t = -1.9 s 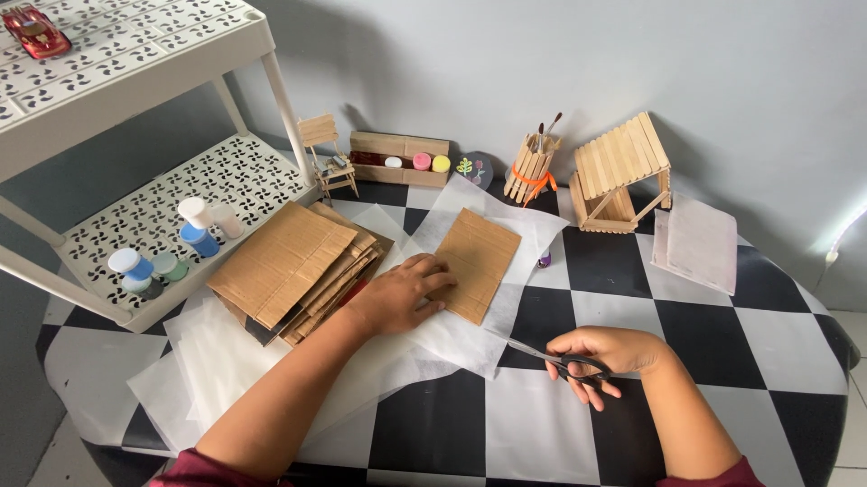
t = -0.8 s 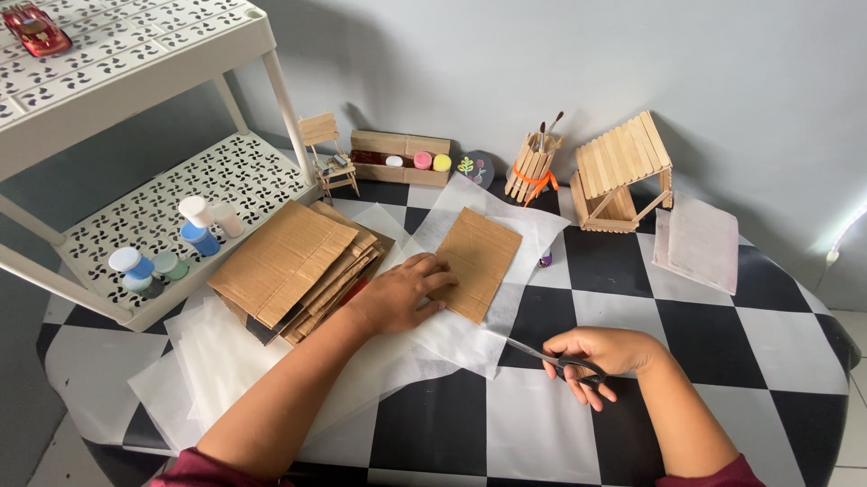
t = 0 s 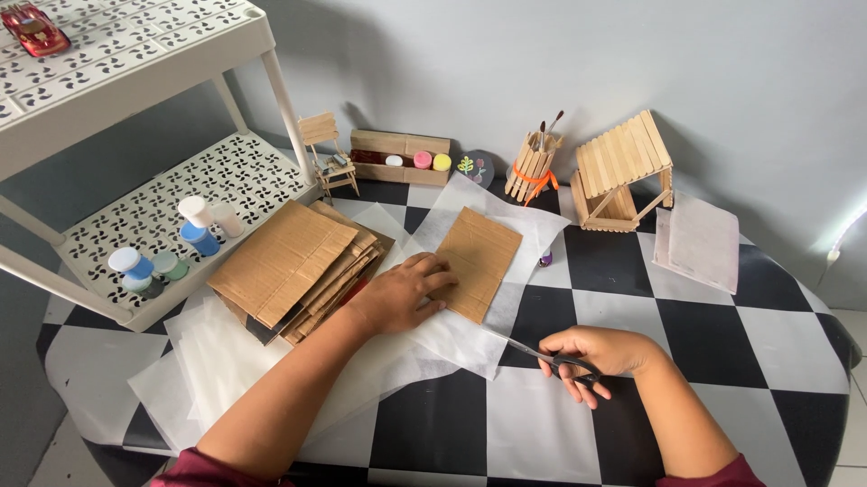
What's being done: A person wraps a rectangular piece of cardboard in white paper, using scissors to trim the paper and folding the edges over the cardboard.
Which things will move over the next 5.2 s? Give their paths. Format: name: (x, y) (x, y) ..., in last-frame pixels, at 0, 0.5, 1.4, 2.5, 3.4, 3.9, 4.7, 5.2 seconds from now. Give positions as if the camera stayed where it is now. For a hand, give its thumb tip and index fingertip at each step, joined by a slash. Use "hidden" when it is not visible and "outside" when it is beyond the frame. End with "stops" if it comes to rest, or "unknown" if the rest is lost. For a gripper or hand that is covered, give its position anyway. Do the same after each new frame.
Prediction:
black-handled scissors: (550, 358) (572, 353) (547, 235) (597, 274) (591, 267) (593, 267) (587, 269) (609, 266)
right hand: (568, 374)/(555, 378) (589, 369)/(578, 372) (544, 260)/(557, 240) (586, 285)/(602, 296) (578, 278)/(583, 286) (577, 279)/(583, 286) (571, 286)/(579, 287) (604, 275)/(601, 285)

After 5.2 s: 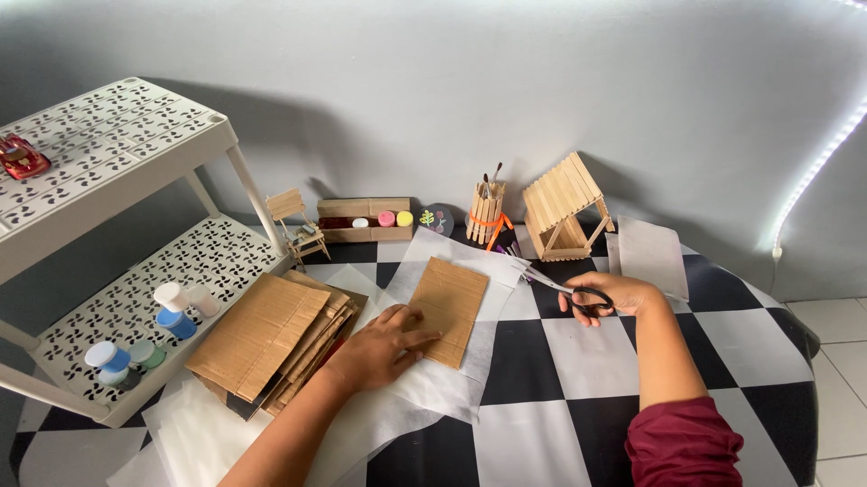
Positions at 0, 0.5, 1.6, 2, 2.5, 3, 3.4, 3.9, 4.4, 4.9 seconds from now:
black-handled scissors: (565, 289) (544, 277) (549, 378) (589, 381) (601, 391) (595, 336) (594, 324) (544, 358) (517, 377) (504, 379)
rectangular cardboard piece: (446, 311) (465, 331) (500, 354) (502, 353) (526, 363) (518, 344) (517, 333) (512, 332) (518, 340) (522, 347)
white wrapping paper sheet: (485, 325) (510, 340) (499, 419) (507, 414) (524, 426) (531, 405) (531, 391) (518, 392) (496, 409) (486, 414)
left hand: (419, 354)/(436, 338) (451, 393)/(462, 361) (421, 328)/(439, 313) (436, 374)/(424, 348) (460, 421)/(441, 400) (464, 437)/(468, 398) (472, 398)/(457, 388) (444, 348)/(458, 347) (442, 358)/(460, 350) (453, 375)/(457, 354)
right hand: (561, 298)/(563, 308) (545, 293)/(541, 297) (533, 416)/(554, 375) (573, 413)/(598, 379) (591, 427)/(605, 388) (587, 364)/(605, 336) (580, 350)/(603, 325) (532, 394)/(545, 348) (512, 410)/(516, 373) (502, 410)/(508, 371)

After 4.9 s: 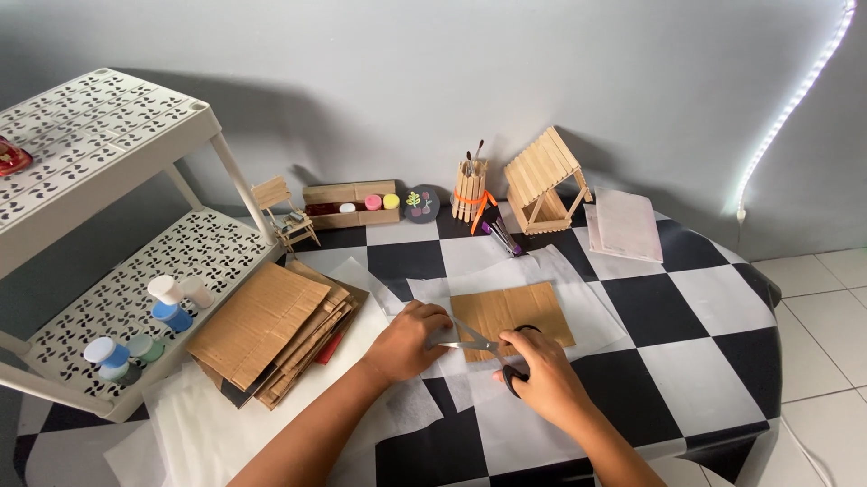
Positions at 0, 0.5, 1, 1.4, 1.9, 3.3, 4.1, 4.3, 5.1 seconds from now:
black-handled scissors: (497, 349) (501, 338) (500, 341) (500, 340) (539, 362) (549, 423) (519, 441) (516, 433) (514, 429)
white wrapping paper sheet: (485, 376) (485, 375) (487, 373) (486, 371) (527, 350) (527, 350) (536, 350) (533, 354) (530, 356)
left hand: (448, 349)/(450, 329) (451, 349)/(450, 331) (450, 348)/(450, 329) (450, 347)/(450, 328) (452, 347)/(461, 331) (478, 407)/(471, 376) (473, 382)/(465, 380) stops
right hand: (496, 378)/(500, 341) (496, 367)/(503, 334) (497, 370)/(504, 338) (498, 371)/(504, 334) (519, 386)/(525, 358) (550, 439)/(535, 454) (520, 435)/(514, 474) (513, 426)/(511, 467) (500, 430)/(512, 462)

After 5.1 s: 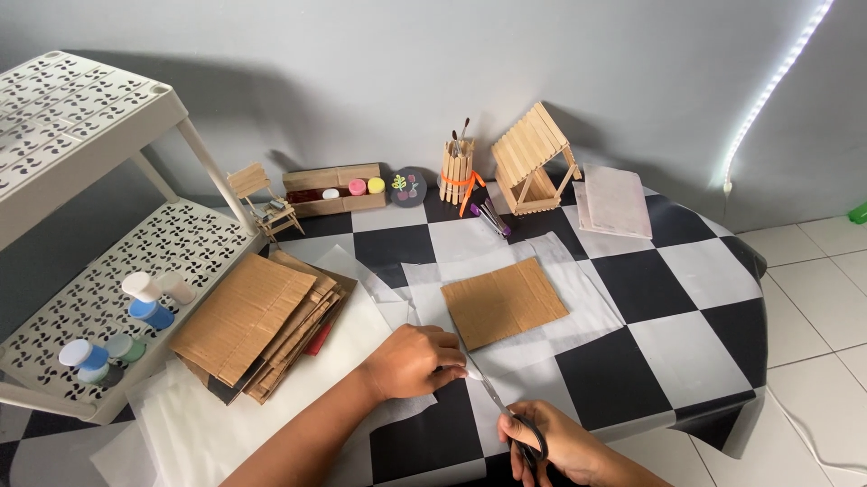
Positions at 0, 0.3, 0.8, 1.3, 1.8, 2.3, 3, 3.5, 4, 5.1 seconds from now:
black-handled scissors: (507, 413) (512, 423) (580, 296) (536, 231) (521, 231) stops
rectangular cardboard piece: (504, 303) (505, 306) (491, 313) (471, 301) (458, 284) (441, 293) (434, 299) (431, 311) (434, 314) (444, 257)
white wrapping paper sheet: (520, 345) (518, 351) (489, 365) (454, 341) (429, 311) (422, 324) (404, 342) (402, 351) (391, 307) (390, 288)
left hand: (463, 372)/(457, 370) (463, 370)/(453, 369) (408, 332)/(423, 326) (388, 289)/(394, 287) (394, 275)/(389, 247) (374, 265)/(377, 253) (371, 268)/(385, 257) (376, 259)/(394, 246) (400, 278)/(397, 241) (394, 267)/(407, 263)
right hand: (493, 413)/(506, 443) (497, 437)/(509, 449) (591, 340)/(584, 292) (538, 246)/(544, 231) (529, 244)/(535, 239) (437, 311)/(436, 274) (434, 331)/(426, 285) (433, 335)/(421, 295) (435, 333)/(421, 296) (431, 323)/(417, 300)

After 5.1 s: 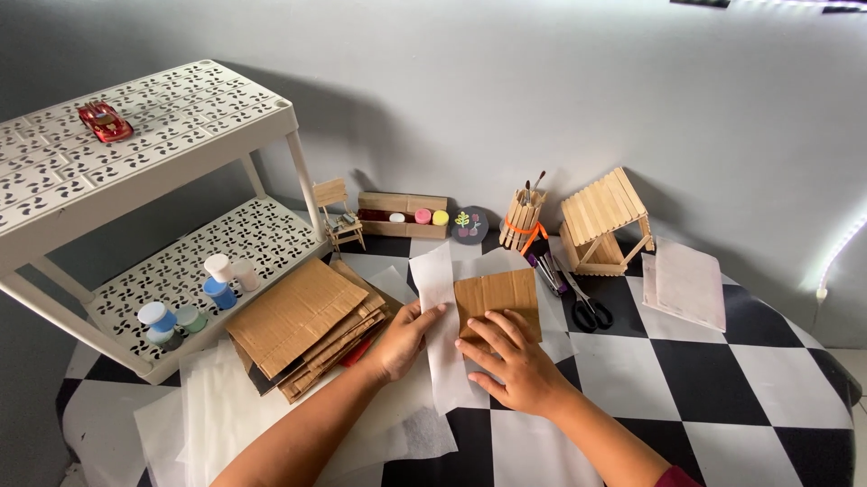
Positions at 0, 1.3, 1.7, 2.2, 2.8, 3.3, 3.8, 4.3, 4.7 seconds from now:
rectangular cardboard piece: (496, 308) (486, 310) (442, 252) (431, 244) (438, 238) (461, 259) (470, 268) (467, 272) (449, 248)
white wrapping paper sheet: (444, 333) (442, 342) (423, 307) (408, 297) (409, 286) (433, 306) (440, 313) (441, 321) (434, 306)
left hand: (443, 306)/(456, 304) (454, 310)/(447, 312) (411, 281)/(412, 279) (400, 279)/(411, 278) (424, 296)/(422, 276) (442, 316)/(431, 288) (446, 323)/(439, 293) (451, 319)/(429, 291) (436, 294)/(409, 284)
right hand: (468, 373)/(459, 345) (510, 324)/(519, 287) (513, 323)/(511, 305) (437, 329)/(419, 312) (447, 321)/(426, 302) (493, 285)/(520, 248) (491, 285)/(534, 245) (493, 287)/(511, 248) (534, 274)/(543, 252)

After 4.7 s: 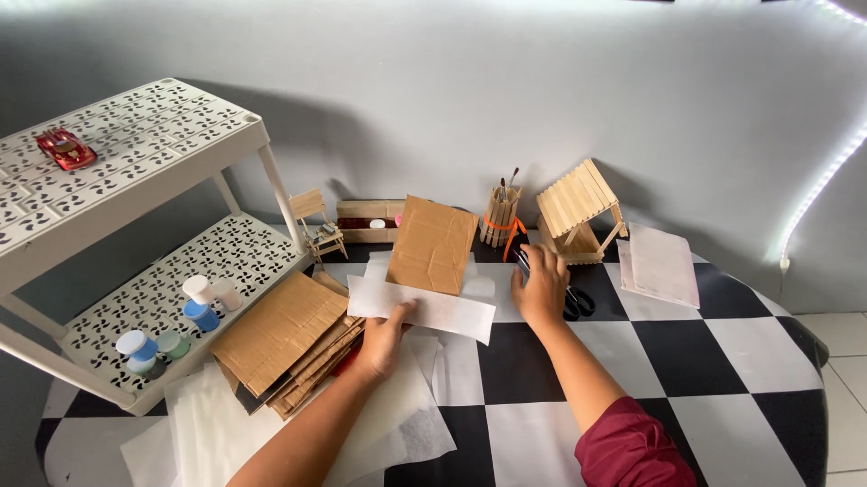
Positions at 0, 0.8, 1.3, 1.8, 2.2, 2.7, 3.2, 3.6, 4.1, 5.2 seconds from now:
rectangular cardboard piece: (432, 250) (367, 228) (417, 244) (419, 246) (419, 249) (419, 240) (435, 241) (435, 243) (438, 243) (418, 262)
white wrapping paper sheet: (421, 308) (388, 282) (426, 302) (424, 303) (425, 304) (436, 294) (457, 288) (457, 289) (457, 293) (461, 299)
purple stapler: (524, 264) (451, 328) (450, 335) (453, 334) (456, 334) (462, 338) (473, 336) (475, 334) (476, 337) (467, 350)
left hand: (423, 296)/(395, 289) (382, 281)/(372, 280) (419, 304)/(406, 296) (419, 301)/(404, 292) (422, 304)/(407, 291) (410, 294)/(397, 291) (430, 304)/(424, 302) (432, 300)/(426, 306) (419, 298)/(404, 283) (396, 286)/(396, 298)
right hand: (516, 269)/(523, 246) (447, 330)/(436, 302) (442, 312)/(436, 323) (446, 308)/(439, 323) (449, 305)/(441, 325) (441, 315)/(446, 322) (461, 297)/(466, 308) (464, 297)/(469, 307) (459, 301)/(462, 309) (448, 314)/(455, 320)

